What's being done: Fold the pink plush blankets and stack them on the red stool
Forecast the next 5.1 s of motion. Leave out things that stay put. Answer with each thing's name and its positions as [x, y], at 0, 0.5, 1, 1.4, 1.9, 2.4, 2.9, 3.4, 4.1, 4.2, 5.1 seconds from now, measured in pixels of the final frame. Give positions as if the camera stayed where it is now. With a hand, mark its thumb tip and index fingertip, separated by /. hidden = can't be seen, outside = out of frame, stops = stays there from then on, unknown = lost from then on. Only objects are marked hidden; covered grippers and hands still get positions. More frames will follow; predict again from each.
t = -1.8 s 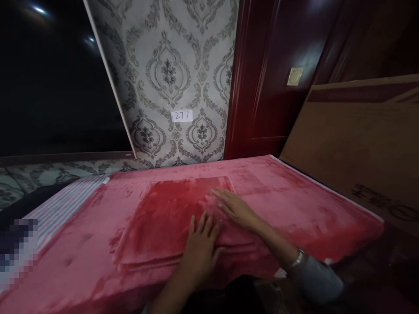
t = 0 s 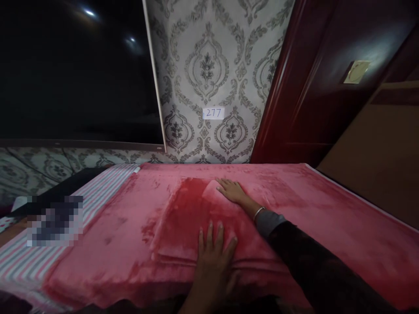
left hand: [232, 269]/[237, 238] [207, 257]/[208, 229] [209, 259]/[208, 230] [193, 251]/[192, 227] [192, 253]/[192, 229] [184, 248]/[186, 230] [193, 198]/[195, 187] [193, 197]/[193, 185] [191, 199]/[193, 187] [191, 198]/[193, 187] [205, 191]/[207, 181]
right hand: [218, 188]/[217, 179] [185, 210]/[179, 195] [192, 187]/[193, 180] [172, 208]/[175, 190] [177, 187]/[179, 180] [179, 212]/[175, 197] [179, 262]/[168, 239] [181, 262]/[168, 244] [166, 283]/[154, 256] [168, 285]/[155, 255] [205, 279]/[192, 247]

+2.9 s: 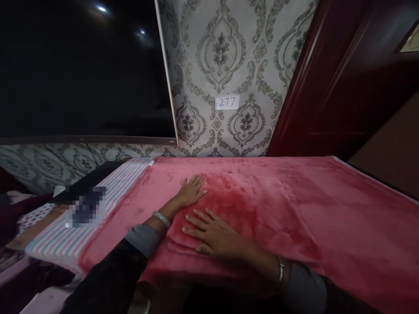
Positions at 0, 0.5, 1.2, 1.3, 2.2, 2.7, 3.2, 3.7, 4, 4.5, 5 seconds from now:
left hand: [206, 192]/[207, 180] [206, 190]/[205, 178] [204, 192]/[205, 181] [204, 191]/[206, 180] [218, 185]/[220, 174] [255, 213]/[261, 195] [254, 207]/[259, 190] [206, 208]/[203, 192] [205, 210]/[204, 193] [219, 215]/[217, 197] [236, 255]/[239, 231]
right hand: [194, 253]/[183, 230] [196, 253]/[183, 234] [183, 271]/[170, 245] [185, 273]/[172, 245] [220, 271]/[207, 239] [243, 264]/[231, 231] [245, 264]/[234, 233] [259, 219]/[261, 200] [266, 224]/[266, 204] [282, 232]/[277, 210] [259, 254]/[255, 227]

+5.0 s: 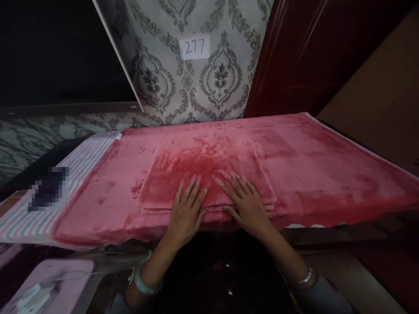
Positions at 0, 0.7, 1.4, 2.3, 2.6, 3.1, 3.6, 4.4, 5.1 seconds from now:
folded pink plush blanket: [207, 174] [207, 174] [207, 174] [207, 174] [207, 174] [204, 177] [210, 129] [208, 177] [207, 178]
left hand: [204, 209]/[206, 190] [153, 208]/[157, 189] [176, 185]/[180, 167] [175, 193]/[172, 177] [165, 209]/[160, 187] [146, 203]/[153, 188] [92, 75]/[91, 64] [175, 142]/[173, 146] unknown
right hand: [223, 204]/[221, 184] [260, 204]/[255, 183] [236, 179]/[230, 164] [240, 185]/[241, 171] [253, 203]/[256, 180] [266, 200]/[254, 185] [326, 77]/[320, 69] [237, 136]/[235, 133] [243, 141]/[241, 138]

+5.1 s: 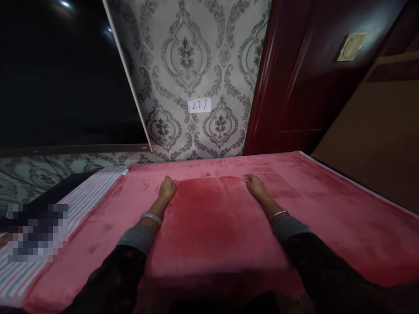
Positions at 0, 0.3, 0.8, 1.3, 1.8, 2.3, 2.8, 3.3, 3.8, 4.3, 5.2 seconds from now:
right hand: [247, 179]/[245, 176] [240, 175]/[238, 170] [220, 187]/[219, 179] [240, 183]/[241, 178] [245, 186]/[246, 177] [215, 211]/[211, 198] [242, 292]/[225, 255] [194, 240]/[186, 220] outside/[192, 285] [237, 232]/[227, 214] [242, 313]/[224, 263]

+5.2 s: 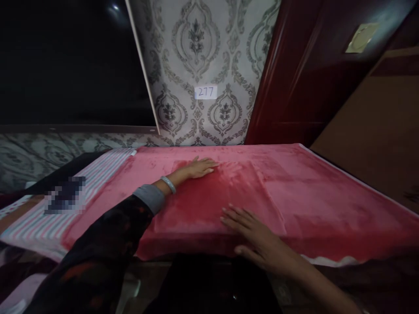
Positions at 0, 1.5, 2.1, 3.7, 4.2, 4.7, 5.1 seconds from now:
folded pink plush blanket: [215, 195] [215, 195] [215, 195] [215, 195] [214, 195] [218, 150] [216, 185]
left hand: [213, 171]/[218, 165] [209, 177]/[215, 170] [237, 178]/[241, 170] [177, 172]/[165, 165] [182, 163]/[177, 165] unknown
right hand: [232, 251]/[221, 219] [212, 231]/[202, 209] [238, 216]/[231, 196] [255, 180]/[256, 175] [248, 171]/[249, 171] [272, 159]/[271, 156] [268, 198]/[265, 193]

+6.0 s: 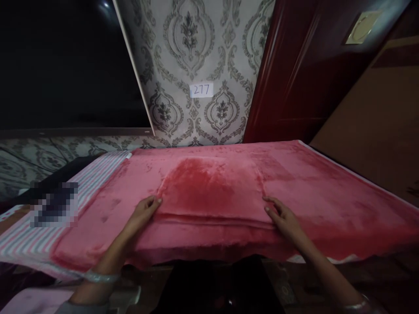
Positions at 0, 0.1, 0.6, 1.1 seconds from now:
left hand: [164, 198]/[157, 207] [161, 194]/[156, 199] [216, 230]/[221, 205] [229, 238]/[234, 210]
right hand: [268, 205]/[265, 197] [268, 205]/[264, 197] [219, 201]/[211, 189] [207, 190]/[198, 177]

